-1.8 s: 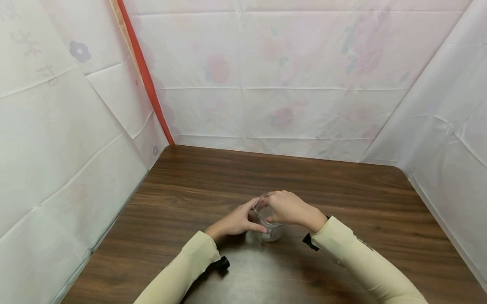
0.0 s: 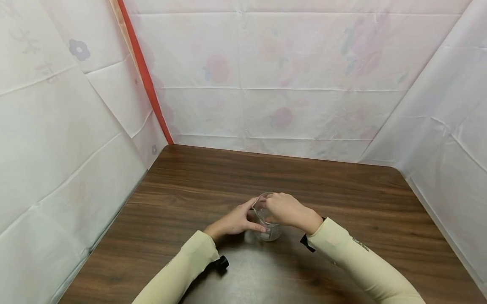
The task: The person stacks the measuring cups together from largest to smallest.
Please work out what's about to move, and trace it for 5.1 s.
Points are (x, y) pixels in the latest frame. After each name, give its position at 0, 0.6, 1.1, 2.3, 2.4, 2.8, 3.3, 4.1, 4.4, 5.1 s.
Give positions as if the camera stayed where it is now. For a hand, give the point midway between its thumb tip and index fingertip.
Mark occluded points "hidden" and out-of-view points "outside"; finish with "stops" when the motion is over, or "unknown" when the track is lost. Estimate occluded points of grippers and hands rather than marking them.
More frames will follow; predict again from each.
right hand: (257, 217) (256, 216) (254, 216) (254, 210) (254, 209) (255, 207) (259, 203) (265, 195) (267, 194) (272, 190)

